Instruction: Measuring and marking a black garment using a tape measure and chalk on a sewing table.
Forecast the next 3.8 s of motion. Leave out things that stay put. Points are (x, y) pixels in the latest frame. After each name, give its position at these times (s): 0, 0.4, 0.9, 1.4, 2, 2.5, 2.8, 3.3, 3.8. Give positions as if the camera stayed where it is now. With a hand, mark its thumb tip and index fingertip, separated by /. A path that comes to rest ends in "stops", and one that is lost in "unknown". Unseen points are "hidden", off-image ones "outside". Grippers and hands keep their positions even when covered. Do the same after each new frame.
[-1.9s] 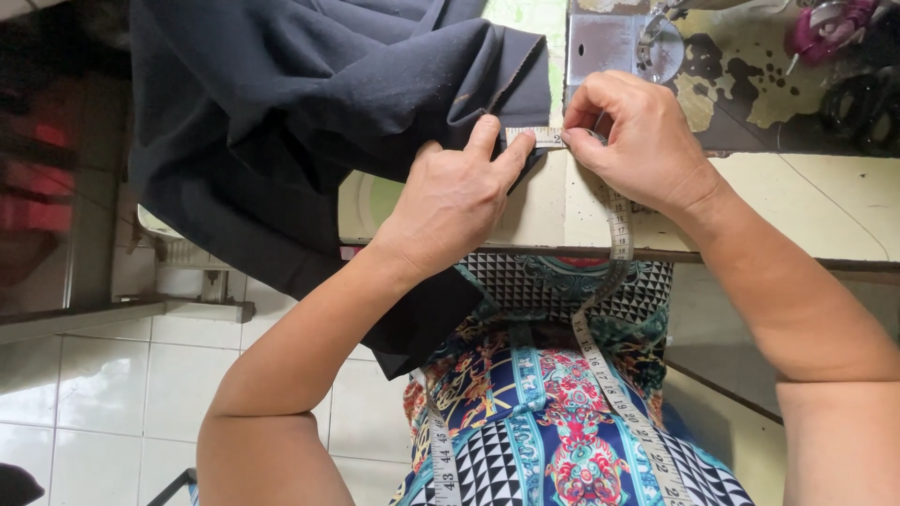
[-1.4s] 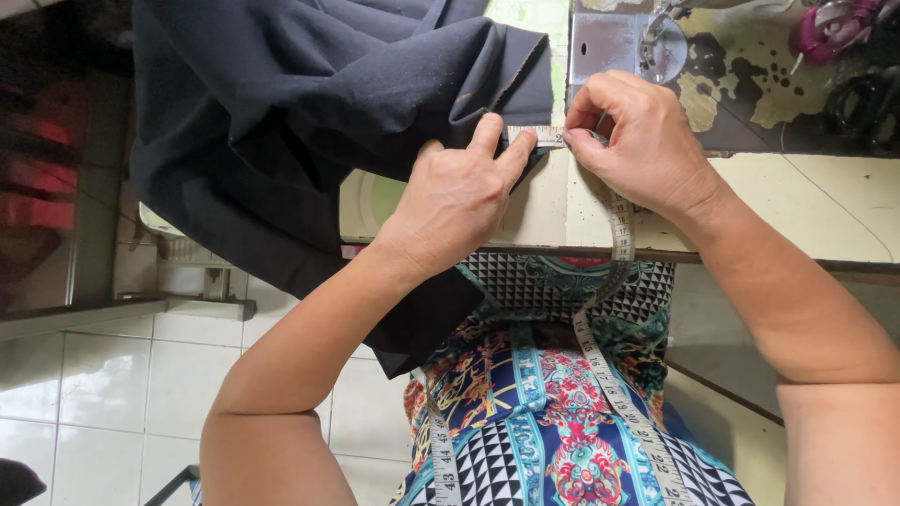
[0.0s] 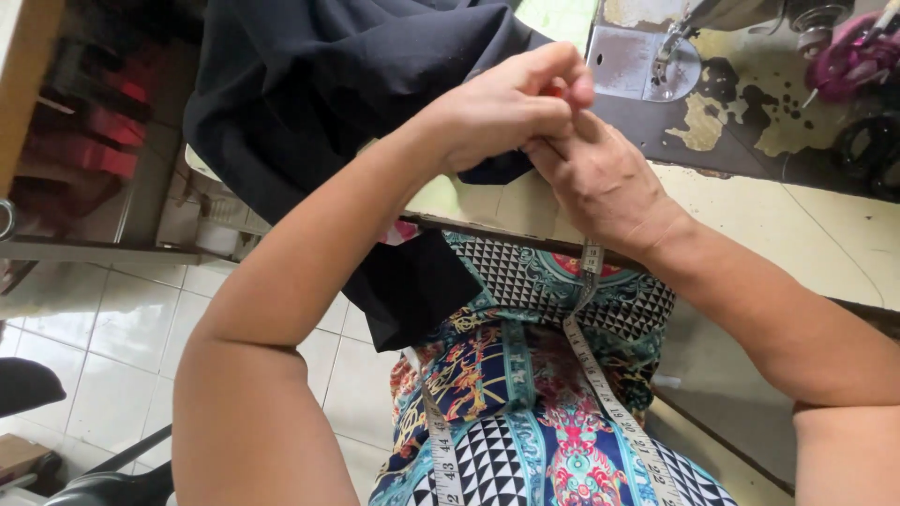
black garment: (330, 98) (334, 111) (334, 124) (342, 121) (338, 125) (320, 116) (323, 99) (315, 80) (311, 80)
white tape measure: (591, 264) (593, 269) (597, 271) (595, 270) (596, 270) (601, 245) (607, 242) (603, 233) (599, 232)
orange tailor's chalk: (560, 86) (497, 116) (499, 120) hidden hidden hidden hidden hidden hidden
left hand: (559, 128)/(580, 105) (488, 127)/(503, 97) (499, 122)/(500, 116) (505, 118)/(504, 118) (498, 116)/(505, 121) (522, 64)/(477, 57) (480, 59)/(494, 83) outside (518, 12)/outside
right hand: (549, 157)/(519, 125) (553, 164)/(523, 132) (557, 162)/(527, 131) (562, 162)/(528, 129) (551, 160)/(527, 129) (598, 117)/(574, 114) (550, 100)/(557, 30) (567, 33)/(561, 40) (575, 14)/(573, 20)

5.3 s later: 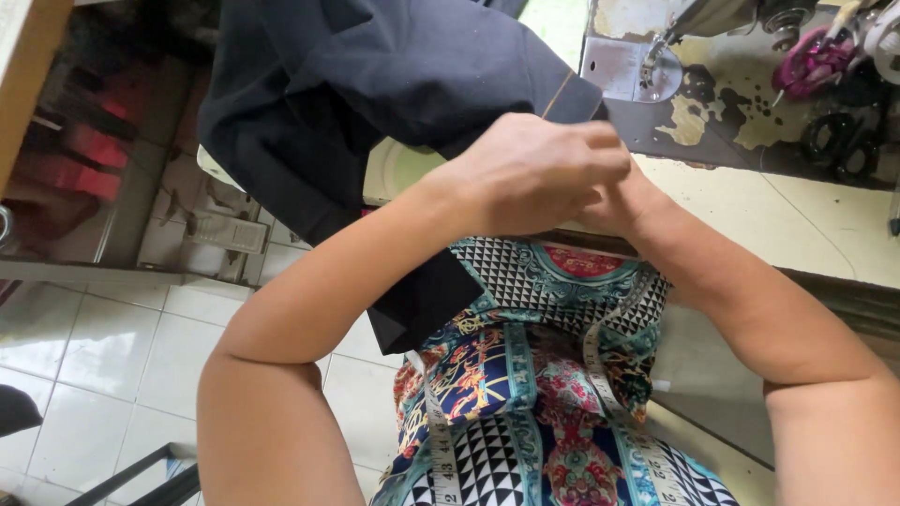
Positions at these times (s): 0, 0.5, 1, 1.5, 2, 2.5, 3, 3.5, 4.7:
black garment: (359, 91) (349, 98) (343, 106) (345, 113) (343, 111) (349, 99) (345, 102) (334, 105) (342, 101)
white tape measure: (626, 302) (647, 273) (646, 246) (642, 246) (638, 241) (642, 235) (622, 243) (607, 244) (607, 237)
left hand: (592, 195)/(605, 182) (507, 162)/(494, 126) (508, 185)/(487, 139) (498, 169)/(492, 180) (533, 171)/(510, 164) (505, 181)/(519, 125) (501, 173)/(518, 118) (505, 177)/(528, 133) (508, 179)/(517, 141)
right hand: (524, 170)/(533, 143) (527, 190)/(546, 99) (544, 170)/(548, 60) (543, 177)/(558, 67) (543, 182)/(555, 73) (609, 128)/(583, 85) (571, 122)/(555, 80) (556, 122)/(558, 96) (595, 135)/(590, 134)

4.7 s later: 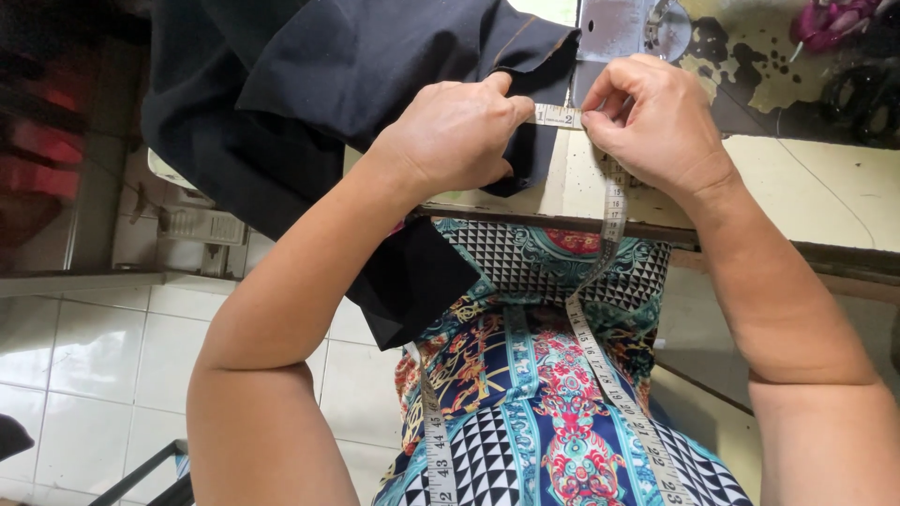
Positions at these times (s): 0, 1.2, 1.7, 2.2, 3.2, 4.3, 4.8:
black garment: (309, 98) (314, 101) (306, 104) (309, 104) (321, 117) (316, 119) (325, 57)
white tape measure: (612, 228) (604, 226) (604, 236) (616, 264) (617, 256) (612, 258) (644, 269)
orange tailor's chalk: hidden hidden hidden (534, 104) (511, 96) (512, 122) (580, 93)
left hand: (502, 169)/(509, 126) (496, 158)/(518, 128) (513, 158)/(516, 110) (535, 129)/(561, 111) (500, 103)/(509, 78) (500, 106)/(513, 98) (591, 88)/(585, 64)
right hand: (595, 115)/(590, 115) (594, 118)/(584, 108) (563, 150)/(533, 108) (520, 187)/(527, 107) (523, 181)/(534, 113) (523, 186)/(535, 121) (584, 135)/(550, 135)

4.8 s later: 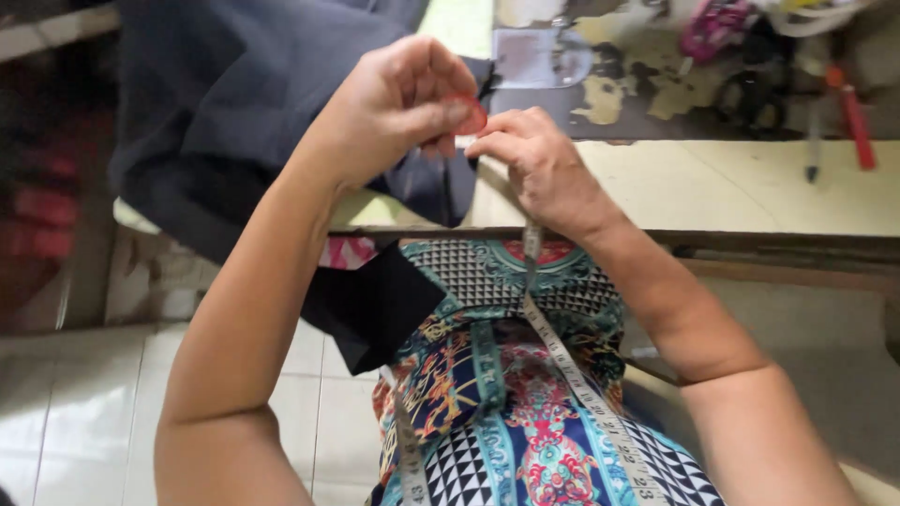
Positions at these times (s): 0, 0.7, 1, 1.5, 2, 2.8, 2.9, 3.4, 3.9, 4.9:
black garment: (260, 112) (260, 112) (260, 112) (260, 112) (287, 136) (286, 99) (287, 94) (252, 82) (322, 139) (223, 153)
white tape measure: (532, 260) (612, 315) (576, 377) stops
orange tailor's chalk: (468, 115) (739, 98) (712, 96) (676, 94) stops
left hand: (475, 110)/(468, 91) (726, 92)/(762, 85) (683, 92)/(733, 66) (317, 93)/(327, 65) (301, 74)/(268, 54) (224, 15)/(220, 26) (218, 7)/(211, 20) outside (284, 58)/(246, 103) (332, 151)/(342, 123)
right hand: (500, 152)/(469, 154) (632, 297)/(607, 289) (578, 305)/(569, 275) (500, 230)/(492, 227) (459, 104)/(445, 93) (494, 47)/(493, 57) (491, 39)/(475, 27) (413, 36)/(427, 18) (392, 270)/(396, 234) (410, 166)/(408, 168)

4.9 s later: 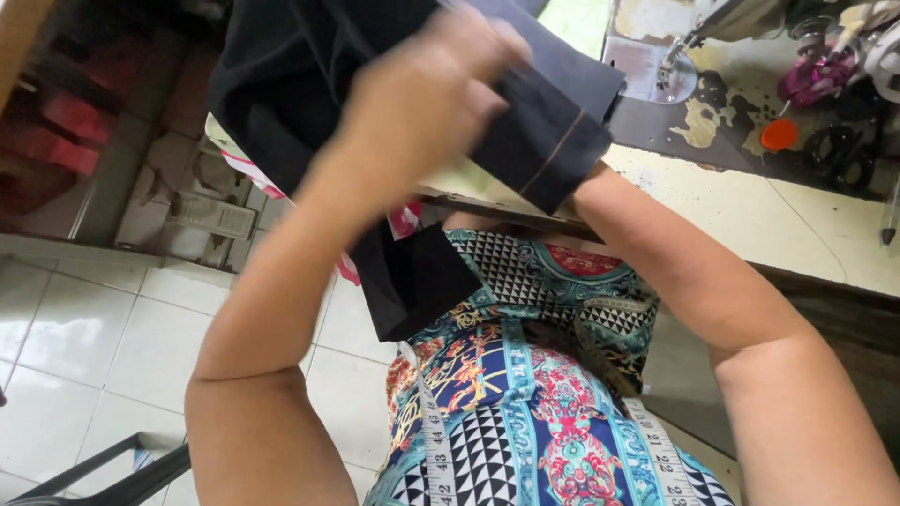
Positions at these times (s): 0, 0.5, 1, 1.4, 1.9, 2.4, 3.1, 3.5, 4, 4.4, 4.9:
black garment: (345, 91) (419, 64) (412, 81) (389, 94) (387, 97) (381, 103) (379, 107) (384, 111) (373, 114) stops
right hand: (524, 146)/(518, 147) (542, 156)/(530, 154) (552, 169)/(533, 165) (536, 131)/(518, 148) (546, 103)/(543, 70) (548, 119)/(548, 95) (587, 48)/(576, 59) (562, 135)/(554, 146) (560, 194)/(548, 174) (548, 177)/(548, 171) (547, 180)/(554, 168)

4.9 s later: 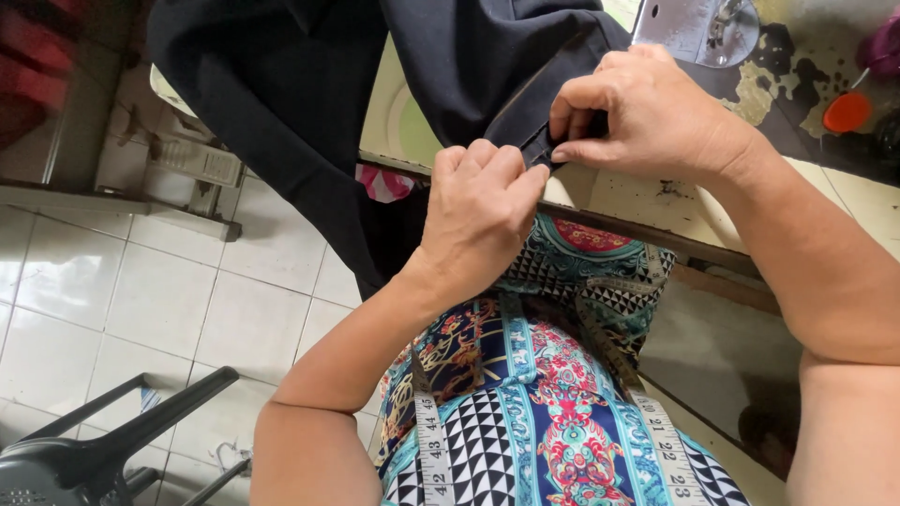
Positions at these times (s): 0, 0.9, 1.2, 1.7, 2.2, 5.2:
black garment: (345, 91) (336, 87) (338, 84) (342, 81) (340, 80) outside
left hand: (525, 171)/(530, 183) (517, 176)/(531, 168) (520, 179)/(539, 164) (519, 182)/(543, 164) (519, 185)/(541, 159) (600, 167)/(616, 149)
right hand: (555, 155)/(565, 141) (558, 151)/(577, 146) (558, 152)/(579, 145) (559, 147)/(575, 140) (557, 148)/(569, 142) (638, 148)/(607, 140)

